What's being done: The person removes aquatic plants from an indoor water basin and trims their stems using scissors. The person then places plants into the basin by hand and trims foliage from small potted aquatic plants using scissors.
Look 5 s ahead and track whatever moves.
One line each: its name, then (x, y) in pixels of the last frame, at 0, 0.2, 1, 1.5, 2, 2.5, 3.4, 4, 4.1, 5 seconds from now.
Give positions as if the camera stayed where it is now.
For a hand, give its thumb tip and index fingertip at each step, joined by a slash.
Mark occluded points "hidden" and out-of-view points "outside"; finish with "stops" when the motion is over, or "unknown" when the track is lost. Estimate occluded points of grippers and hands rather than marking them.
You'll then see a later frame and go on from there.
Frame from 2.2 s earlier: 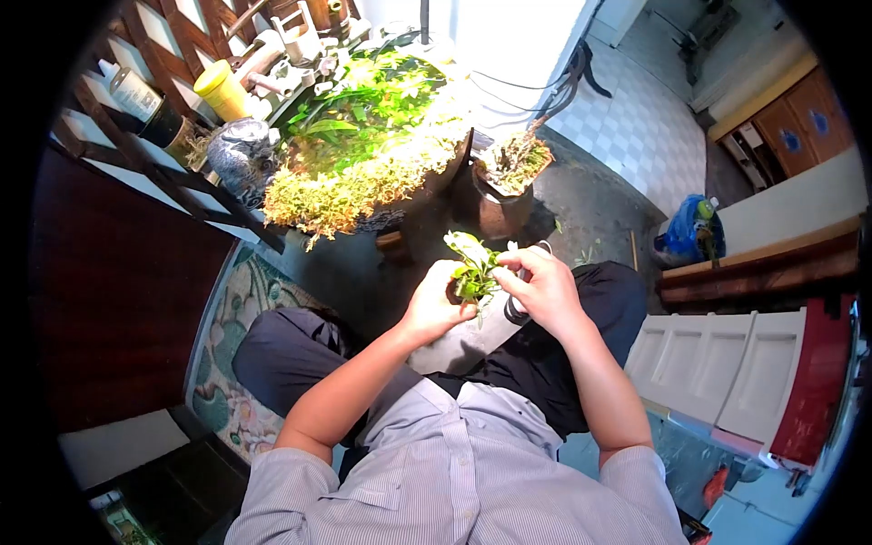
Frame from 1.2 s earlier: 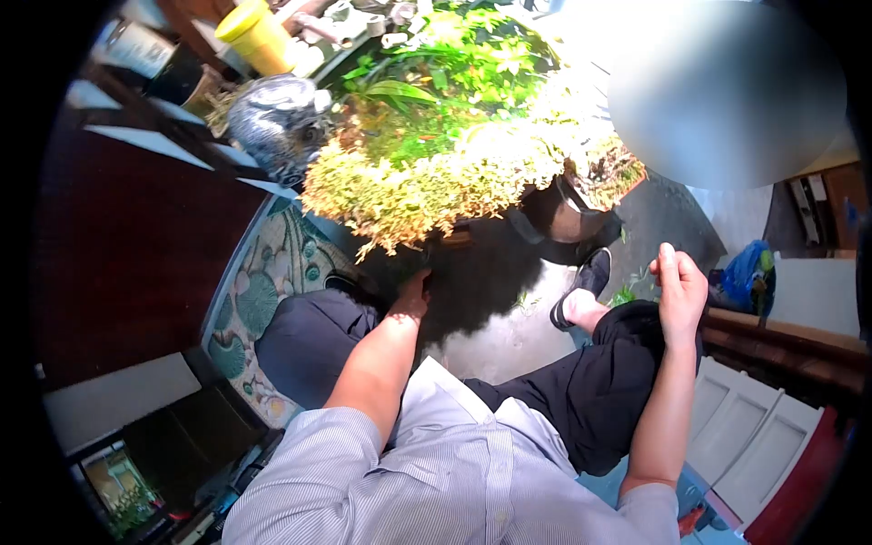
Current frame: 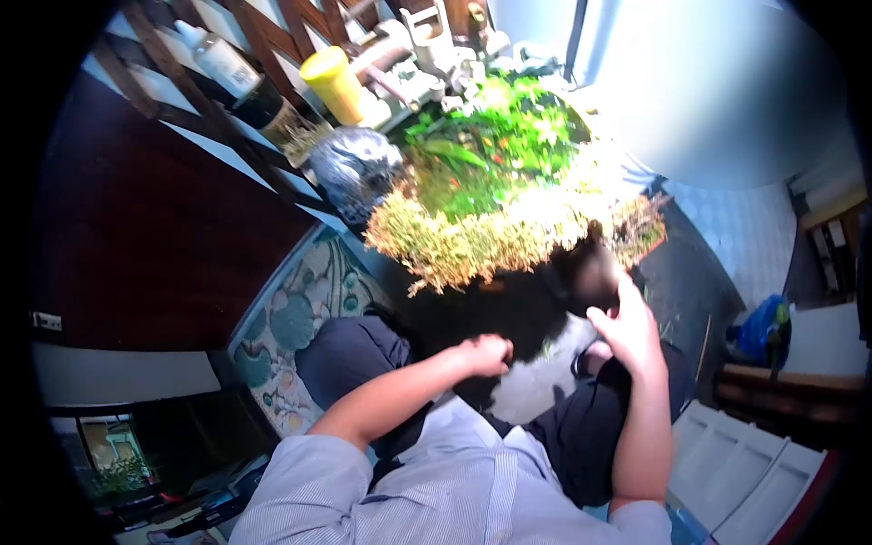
left hand: (501, 370)/(503, 357) (486, 383)/(482, 379) (513, 111)/(514, 110) (524, 110)/(516, 106) (493, 130)/(494, 127) (525, 127)/(516, 126) (538, 157)/(532, 151) (535, 149)/(528, 151) (537, 150)/(530, 150) (510, 142)/(504, 137)
right hand: (600, 311)/(608, 281) (613, 316)/(618, 314) (608, 285)/(611, 285) (640, 289)/(637, 290) (642, 295)/(639, 295) (633, 293)/(631, 291) stops

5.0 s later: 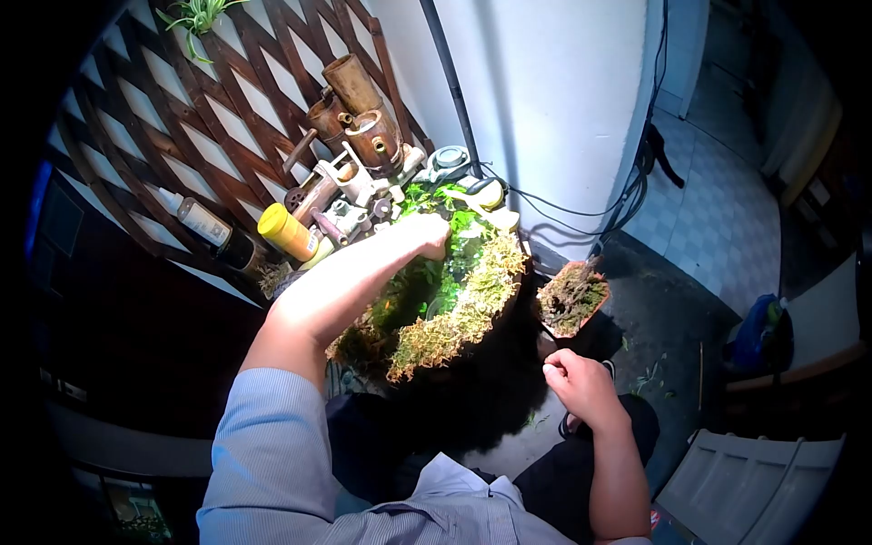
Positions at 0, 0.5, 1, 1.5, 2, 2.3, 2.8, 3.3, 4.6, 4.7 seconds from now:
bushy green aquatic plant in small white pot: (450, 218) (450, 218) (450, 218) (450, 218) (450, 218) (450, 218) (434, 211) (437, 212) (423, 232) (422, 229)
left hand: (435, 250)/(432, 245) (473, 257)/(470, 256) (454, 261)/(446, 259) (477, 267)/(462, 260) (481, 265)/(465, 255) (471, 262)/(463, 257) (452, 248)/(452, 251) (458, 253)/(455, 254) (452, 283)/(471, 257) (452, 282)/(477, 255)

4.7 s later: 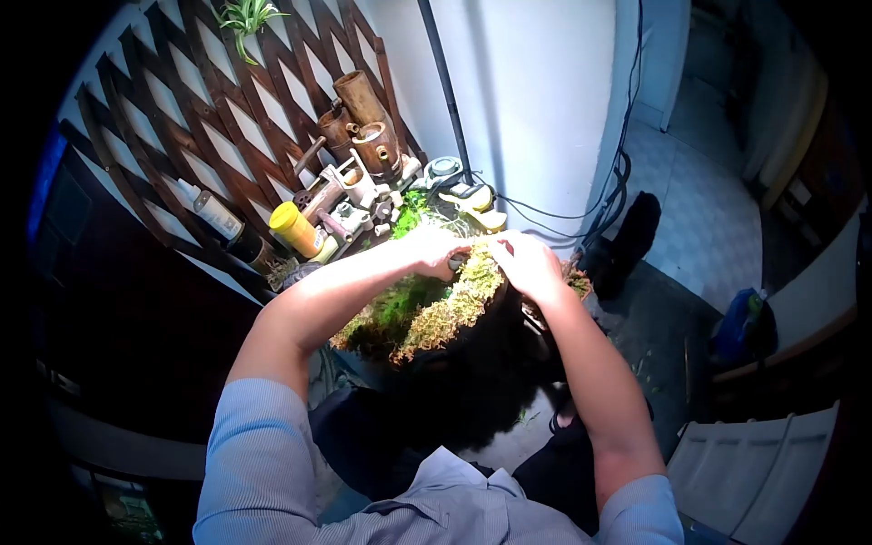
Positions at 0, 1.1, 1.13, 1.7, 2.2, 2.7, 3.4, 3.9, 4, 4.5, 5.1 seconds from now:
bushy green aquatic plant in small white pot: (426, 218) (411, 236) (410, 233) (398, 203) (386, 150) (406, 143) (598, 389) (512, 400) (509, 401) (517, 401) (509, 403)
left hand: (448, 275)/(469, 251) (409, 218)/(405, 197) (407, 215)/(404, 194) (380, 165)/(374, 143) (363, 99)/(349, 81) (413, 77)/(385, 50) (597, 376)/(578, 335) (511, 410)/(505, 399) (504, 407)/(503, 400) (501, 417)/(509, 403) (496, 419)/(495, 417)
right hand: (497, 245)/(500, 237) (504, 232)/(520, 236) (504, 231)/(521, 236) (531, 231)/(545, 240) (558, 247)/(568, 259) (582, 269)/(585, 277) (588, 389)/(555, 378) (525, 395)/(509, 394) (520, 398)/(508, 396) (533, 397)/(523, 398) (529, 400)/(520, 400)

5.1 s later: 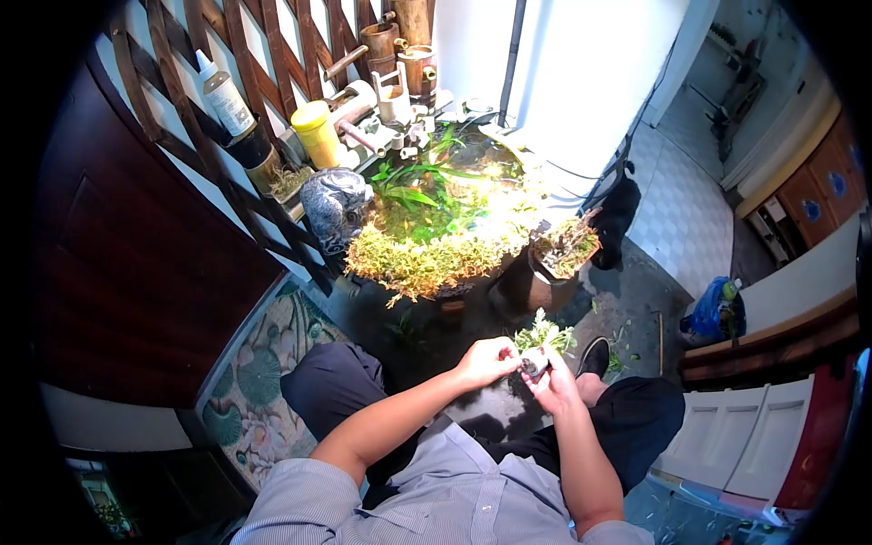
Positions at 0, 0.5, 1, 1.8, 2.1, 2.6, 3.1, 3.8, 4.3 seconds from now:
bushy green aquatic plant in small white pot: (541, 343) (537, 343) (513, 357) (521, 375) (529, 362) (521, 372) (514, 355) (587, 324) (690, 294)
metal scissors: hidden hidden hidden hidden hidden hidden (577, 432) (628, 425) (674, 415)
left hand: (518, 364)/(515, 362) (515, 339)/(523, 361) (519, 359)/(527, 343) (513, 393)/(530, 379) (516, 387)/(528, 369) (521, 367)/(523, 361) (524, 337)/(527, 333) (597, 313)/(596, 308) (706, 272)/(704, 271)
right hand: (549, 345)/(537, 346) (524, 367)/(524, 364) (514, 388)/(522, 373) (542, 356)/(533, 352) (547, 363)/(546, 343) (585, 374)/(593, 363) (594, 449)/(597, 448) (560, 442)/(568, 443) (662, 410)/(670, 398)

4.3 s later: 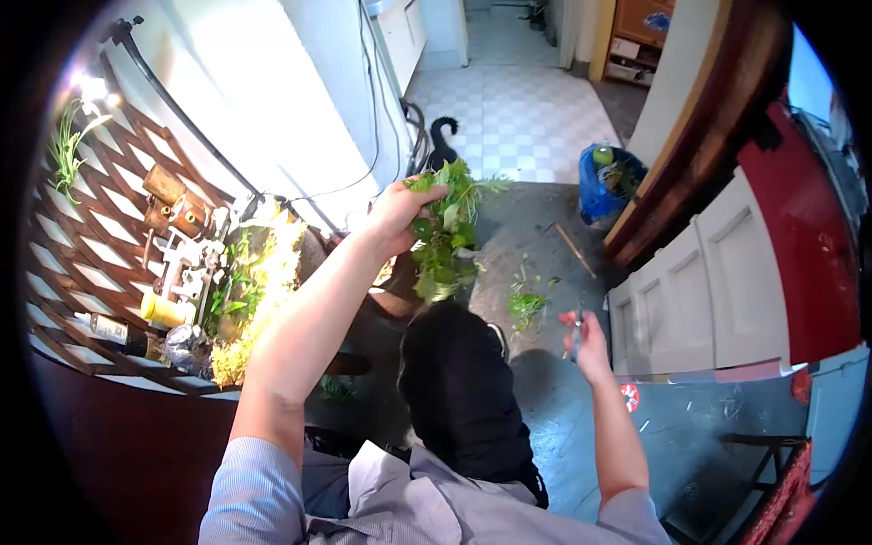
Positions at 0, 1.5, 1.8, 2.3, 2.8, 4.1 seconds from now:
bushy green aquatic plant in small white pot: (446, 225) (536, 278) (523, 283) (508, 277) (499, 262) (513, 237)
metal scissors: (578, 332) (572, 294) (561, 301) (566, 308) (561, 292) (531, 307)
left hand: (444, 190)/(447, 189) (536, 280)/(548, 298) (520, 273)/(538, 290) (509, 259)/(528, 278) (512, 262)/(514, 273) (538, 269)/(528, 244)
right hand: (563, 335)/(566, 317) (554, 289)/(543, 297) (549, 294)/(543, 306) (548, 314)/(554, 318) (536, 298)/(547, 303) (547, 297)/(510, 323)

